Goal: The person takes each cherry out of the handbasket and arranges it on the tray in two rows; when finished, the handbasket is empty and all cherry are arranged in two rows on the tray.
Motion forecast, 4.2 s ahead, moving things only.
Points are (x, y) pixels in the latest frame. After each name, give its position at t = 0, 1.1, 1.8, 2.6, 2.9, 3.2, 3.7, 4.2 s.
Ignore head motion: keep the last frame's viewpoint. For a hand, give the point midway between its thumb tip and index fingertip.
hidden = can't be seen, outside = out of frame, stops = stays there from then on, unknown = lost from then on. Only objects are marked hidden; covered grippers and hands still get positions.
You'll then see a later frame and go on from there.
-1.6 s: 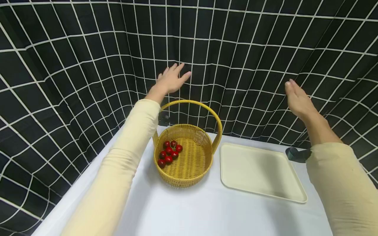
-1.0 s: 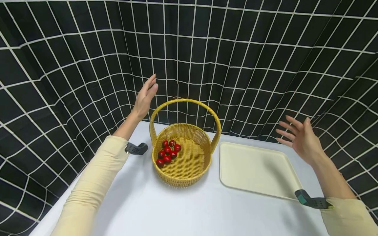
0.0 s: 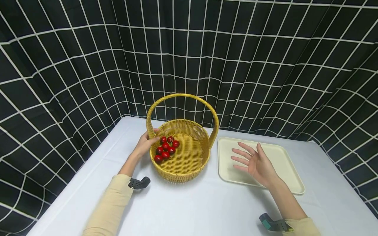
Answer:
red cherry with stem: (158, 159) (158, 159) (158, 159) (158, 159) (158, 159) (159, 162) (167, 167) (166, 162)
right hand: (251, 144) (191, 137) (172, 145) (164, 149) (163, 154) (162, 159) (161, 164) (162, 159)

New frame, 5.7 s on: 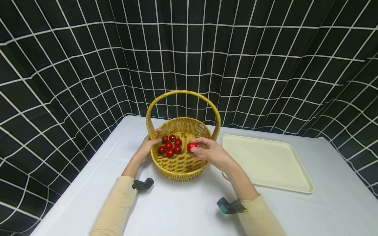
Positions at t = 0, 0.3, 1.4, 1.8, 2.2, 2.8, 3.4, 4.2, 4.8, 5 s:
red cherry with stem: (191, 148) (202, 146) (241, 134) (240, 138) (237, 144) (232, 145) stops
right hand: (195, 147) (206, 145) (245, 133) (244, 138) (242, 142) (237, 144) (239, 142) (250, 135) (262, 121) (263, 119)

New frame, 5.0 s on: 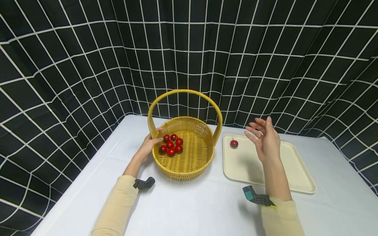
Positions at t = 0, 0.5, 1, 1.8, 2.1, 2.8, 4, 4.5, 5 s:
red cherry with stem: (178, 149) (178, 149) (178, 149) (178, 149) (178, 149) (178, 149) (176, 150) (176, 148) (177, 138)
right hand: (266, 119) (251, 117) (219, 127) (191, 139) (188, 138) (184, 136) (177, 150) (177, 149) (179, 138)

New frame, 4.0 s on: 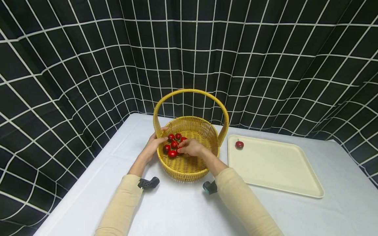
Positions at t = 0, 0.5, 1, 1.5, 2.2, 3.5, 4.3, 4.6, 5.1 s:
red cherry with stem: (180, 149) (181, 148) (182, 138) (193, 141) (231, 133) (256, 145) (251, 148) stops
right hand: (181, 150) (182, 149) (184, 138) (196, 139) (234, 131) (261, 142) (256, 146) (257, 146) (260, 145)

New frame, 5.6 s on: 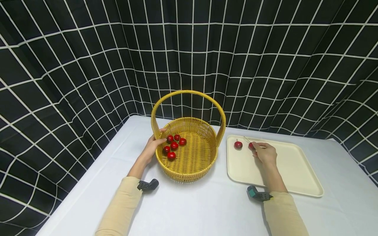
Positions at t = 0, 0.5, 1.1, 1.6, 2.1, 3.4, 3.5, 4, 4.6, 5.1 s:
right hand: (260, 144) (260, 142) (258, 144) (258, 144) (258, 146) (269, 140) (272, 134) (283, 117) (261, 116) (241, 120)

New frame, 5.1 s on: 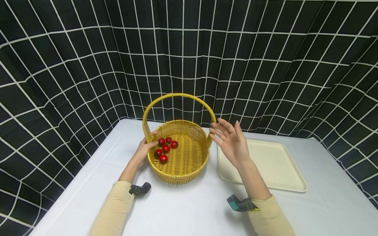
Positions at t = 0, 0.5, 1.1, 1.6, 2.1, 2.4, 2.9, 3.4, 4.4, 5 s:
red cherry with stem: (164, 159) (164, 159) (164, 159) (164, 159) (158, 162) (158, 164) (158, 163) (158, 163) (170, 153) (187, 150)
right hand: (231, 121) (206, 128) (186, 137) (174, 145) (162, 153) (160, 157) (161, 155) (160, 159) (172, 151) (190, 148)

